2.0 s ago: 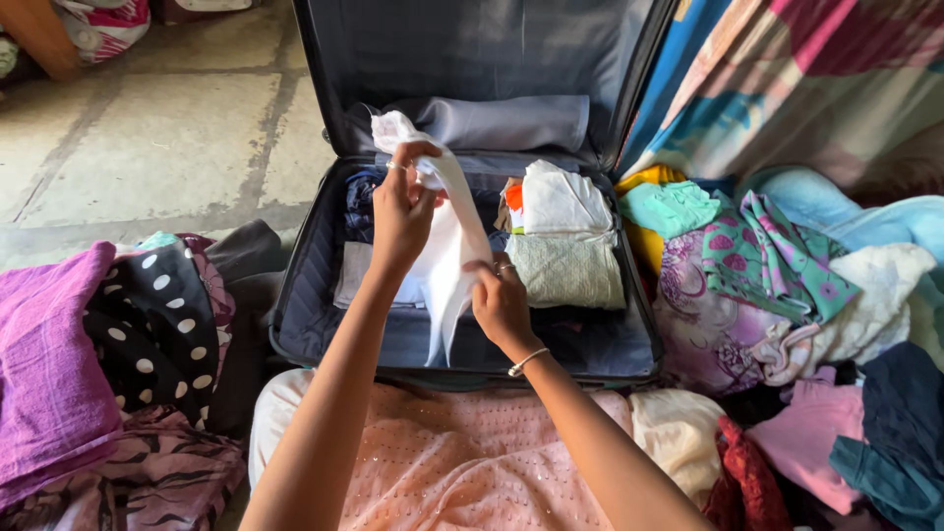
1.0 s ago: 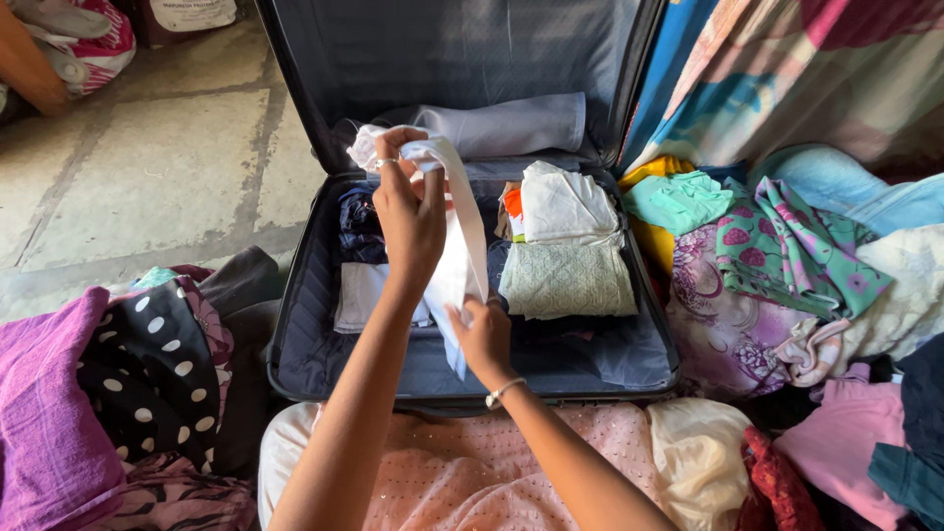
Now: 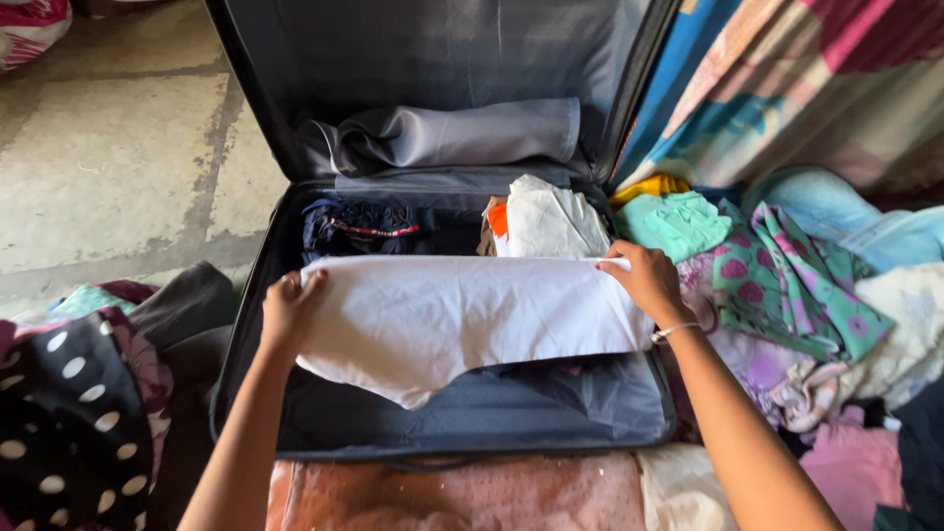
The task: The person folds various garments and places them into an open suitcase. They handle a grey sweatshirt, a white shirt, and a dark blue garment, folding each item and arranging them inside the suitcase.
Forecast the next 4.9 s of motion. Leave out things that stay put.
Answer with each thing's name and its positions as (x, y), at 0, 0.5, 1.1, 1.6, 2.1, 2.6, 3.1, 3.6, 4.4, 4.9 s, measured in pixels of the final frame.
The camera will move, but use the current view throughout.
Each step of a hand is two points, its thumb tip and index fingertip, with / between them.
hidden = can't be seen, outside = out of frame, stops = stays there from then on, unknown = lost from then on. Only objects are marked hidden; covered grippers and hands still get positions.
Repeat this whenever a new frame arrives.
white leggings: (465, 317) (515, 297) (553, 304) (572, 289) (579, 284) (526, 269) (345, 311) (341, 318) stops
left hand: (322, 275)/(311, 299) (456, 289)/(454, 290) (504, 321)/(467, 312) (537, 308)/(511, 284) (576, 313)/(530, 280) (505, 294)/(512, 288) (321, 324)/(320, 321) (392, 303)/(351, 268) (413, 329)/(371, 302) (411, 328)/(382, 284)
right hand: (602, 268)/(613, 264) (462, 345)/(467, 305) (602, 299)/(616, 267) (542, 307)/(544, 282) (602, 297)/(618, 261) (530, 350)/(538, 288) (449, 421)/(439, 363) (446, 375)/(439, 327) (450, 367)/(442, 328) (446, 366)/(444, 326)

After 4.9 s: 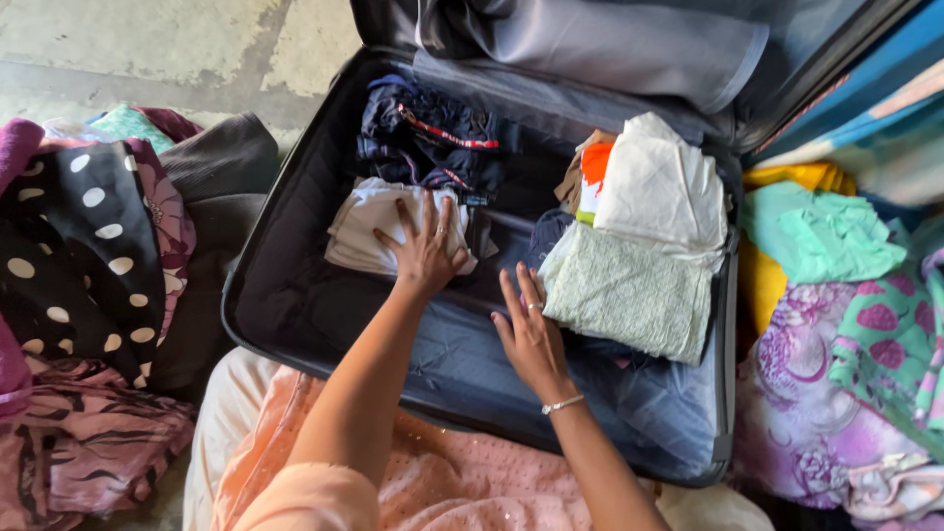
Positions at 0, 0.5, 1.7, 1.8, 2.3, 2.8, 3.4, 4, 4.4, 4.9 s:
white leggings: (395, 229) (407, 229) (425, 205) stops
dark navy trousers: outside outside outside outside outside outside (696, 353) (599, 324) (549, 313) (570, 267)
left hand: (467, 254)/(449, 196) (447, 196)/(382, 163) (687, 410)/(721, 387) (719, 415)/(756, 391) (815, 442)/(849, 427) (886, 520)/(941, 425) (681, 328)/(703, 336) (589, 267)/(571, 289) (594, 270)/(595, 281) (435, 189)/(456, 177)
right hand: (495, 312)/(506, 270) (492, 314)/(517, 268) (778, 406)/(780, 397) (864, 457)/(868, 447) outside outside (829, 451)/(938, 444) (817, 449)/(751, 378) (624, 333)/(578, 320) (748, 317)/(742, 303)

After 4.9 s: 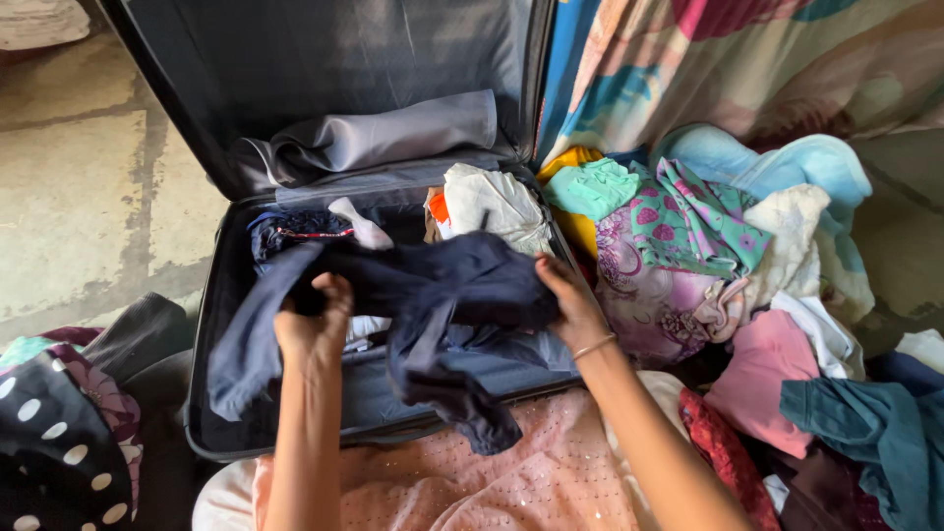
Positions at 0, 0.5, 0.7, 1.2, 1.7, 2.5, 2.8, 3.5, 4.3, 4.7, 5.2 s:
dark navy trousers: (420, 295) (419, 305) (407, 296) (451, 296) (490, 323) (530, 379) (504, 362) (467, 340) (483, 367) (492, 343) (488, 370)
left hand: (290, 286)/(304, 270) (463, 260)/(474, 282) (457, 266)/(467, 289) (427, 241)/(418, 228) (605, 397)/(612, 358) (497, 308)/(493, 297) (467, 274)/(468, 260) (436, 269)/(435, 269) (458, 290)/(452, 287) (476, 291)/(466, 279) (470, 282)/(452, 287)
right hand: (539, 266)/(534, 260) (493, 304)/(483, 291) (476, 309)/(480, 293) (535, 273)/(540, 257) unknown

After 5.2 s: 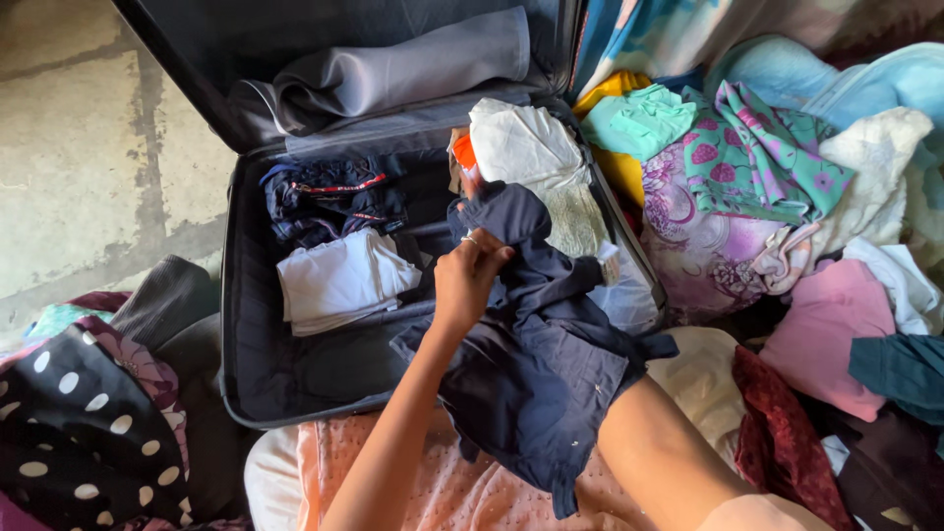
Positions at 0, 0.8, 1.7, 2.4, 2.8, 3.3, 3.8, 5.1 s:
dark navy trousers: (538, 347) (483, 282) (423, 273) (465, 287) (475, 267) (496, 289) (461, 271) (532, 258)
left hand: (510, 244)/(490, 250) (450, 219)/(443, 211) (382, 223)/(380, 224) (409, 224)/(379, 245) (409, 268)/(377, 256) (357, 276)/(356, 269) (377, 249)/(372, 234) (544, 312)/(553, 276)
right hand: (520, 283)/(514, 268) (456, 253)/(456, 238) (528, 262)/(522, 227) (474, 254)/(485, 235) (501, 275)/(528, 263) (533, 249)/(552, 242) (533, 252)/(547, 252) (517, 256)/(489, 241)

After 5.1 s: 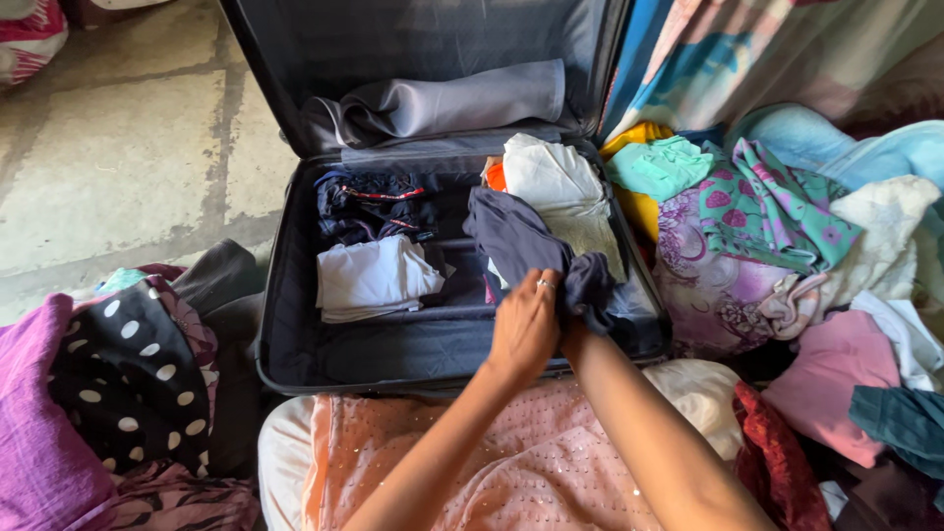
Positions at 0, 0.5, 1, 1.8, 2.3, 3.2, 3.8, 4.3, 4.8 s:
dark navy trousers: (538, 258) (562, 281) (563, 303) (497, 282) (488, 282) (502, 285) (541, 256) (508, 222) (494, 231)
left hand: (546, 307)/(555, 275) (532, 292)/(521, 243) (521, 308)/(538, 282) (443, 222)/(441, 228) (359, 252)/(352, 243) (397, 228)/(428, 235) (521, 309)/(507, 264) (462, 217)/(445, 198) (476, 273)/(453, 241)
right hand: (526, 255)/(503, 242) (520, 224)/(505, 215) (534, 272)/(521, 264) (473, 275)/(468, 265) (609, 273)/(603, 273) (584, 244)/(626, 207) (569, 207)/(573, 204) (562, 119)/(562, 124) (562, 178)/(561, 159)

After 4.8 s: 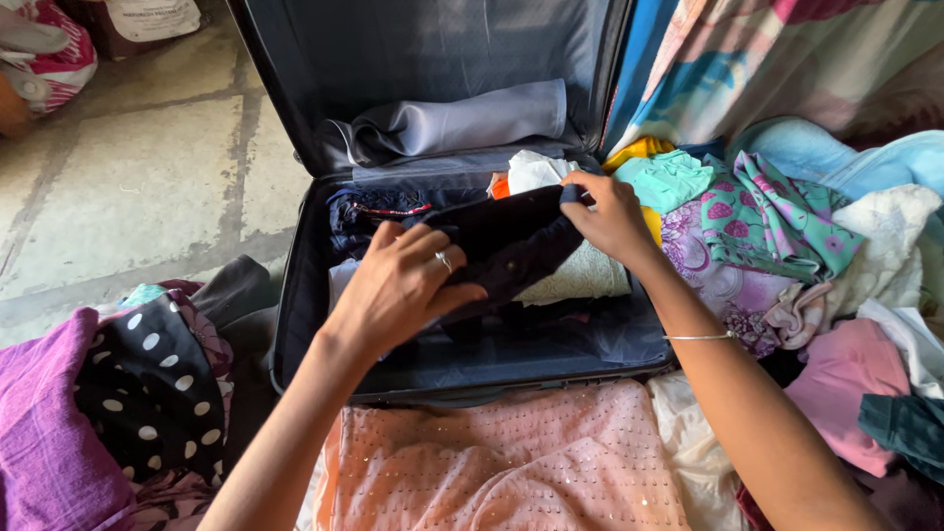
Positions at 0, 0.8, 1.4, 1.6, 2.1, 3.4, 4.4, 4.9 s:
dark navy trousers: (501, 251) (472, 263) (470, 245) (476, 260) (499, 286) (489, 298) (425, 225) (441, 224)
left hand: (483, 291)/(462, 260) (428, 236)/(388, 202) (395, 191)/(382, 191) (374, 199)/(391, 202) (467, 303)/(487, 204) (461, 290)/(469, 260) (337, 145)/(363, 147) (361, 168)/(385, 157)
right hand: (567, 200)/(566, 182) (549, 241)/(549, 187) (552, 223)/(570, 165) (582, 192)/(575, 189) (565, 246)/(533, 225) (506, 271)/(494, 243) (543, 302)/(536, 286) (534, 292)/(508, 308)

